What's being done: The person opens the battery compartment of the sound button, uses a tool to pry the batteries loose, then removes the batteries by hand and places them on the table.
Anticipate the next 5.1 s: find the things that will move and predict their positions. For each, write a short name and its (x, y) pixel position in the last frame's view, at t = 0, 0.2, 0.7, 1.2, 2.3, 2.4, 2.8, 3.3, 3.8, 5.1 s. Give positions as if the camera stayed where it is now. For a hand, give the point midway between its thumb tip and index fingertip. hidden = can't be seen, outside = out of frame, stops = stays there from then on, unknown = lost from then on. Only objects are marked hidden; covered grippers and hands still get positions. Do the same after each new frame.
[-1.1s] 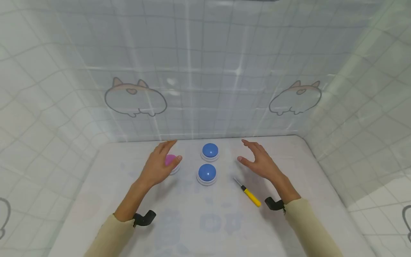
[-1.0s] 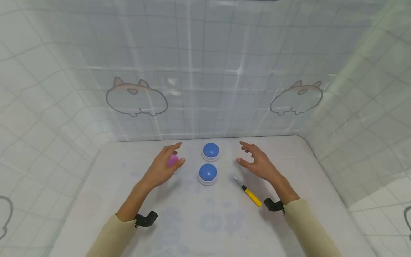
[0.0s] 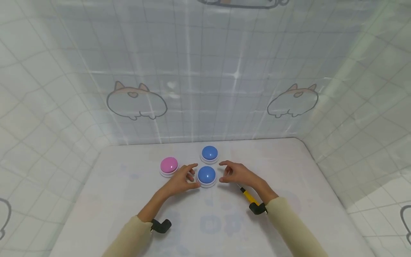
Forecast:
blue sound button with white base: (206, 176) (206, 176) (206, 176) (207, 177) (208, 180) (208, 181) (208, 184) (211, 189) (214, 190) (213, 180)
left hand: (193, 176) (195, 177) (197, 180) (197, 181) (198, 184) (198, 185) (198, 189) (202, 194) (203, 195) (197, 182)
right hand: (214, 174) (211, 176) (208, 179) (206, 180) (206, 184) (207, 185) (207, 189) (210, 193) (213, 195) (215, 182)

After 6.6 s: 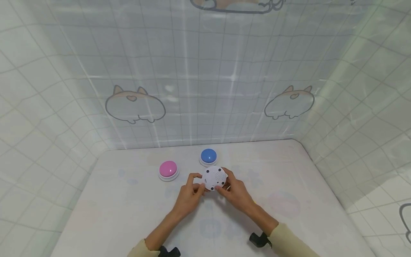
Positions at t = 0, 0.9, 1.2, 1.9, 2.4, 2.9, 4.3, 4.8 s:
small white battery cover: (208, 181) (208, 187) stops
right hand: (213, 179) (214, 178) (213, 178) (211, 180) (210, 182) (210, 183) (209, 187) (207, 188)

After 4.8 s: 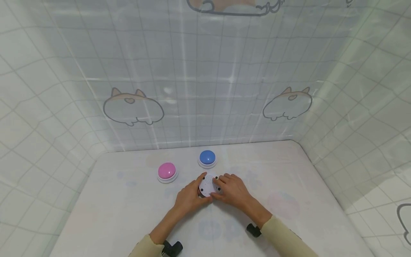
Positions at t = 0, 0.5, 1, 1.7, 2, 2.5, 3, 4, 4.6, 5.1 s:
small white battery cover: (209, 191) (209, 190) (209, 190) (210, 190) (210, 189) (209, 188) (209, 187) (209, 188) (211, 183) (228, 179)
right hand: (206, 189) (206, 189) (206, 190) (206, 192) (206, 192) (206, 192) (206, 193) (207, 195) (210, 192) (231, 182)

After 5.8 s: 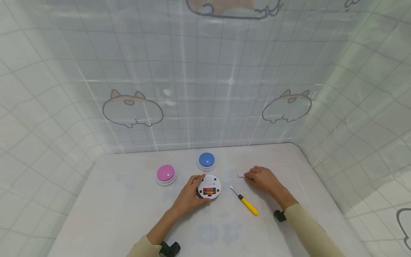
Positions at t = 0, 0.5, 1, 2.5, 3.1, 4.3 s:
yellow-handled screwdriver: (246, 203) (246, 203) (246, 203) (239, 186) (232, 188) (227, 189)
right hand: (241, 180) (240, 176) (239, 176) (231, 190) (223, 192) (220, 192)

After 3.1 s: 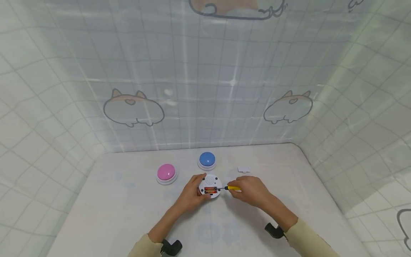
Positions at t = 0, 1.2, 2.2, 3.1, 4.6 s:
yellow-handled screwdriver: (233, 188) (228, 189) (222, 188) (233, 184) (235, 181)

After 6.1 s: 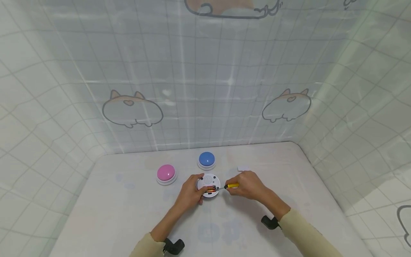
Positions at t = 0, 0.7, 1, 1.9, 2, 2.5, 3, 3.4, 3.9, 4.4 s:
yellow-handled screwdriver: (231, 186) (227, 186) (224, 188) (232, 186) (232, 186) (236, 190) (243, 194) (242, 197) stops
right hand: (221, 190) (220, 191) (219, 192) (222, 190) (222, 190) (230, 193) (239, 199) (238, 200) (238, 202) (234, 198)

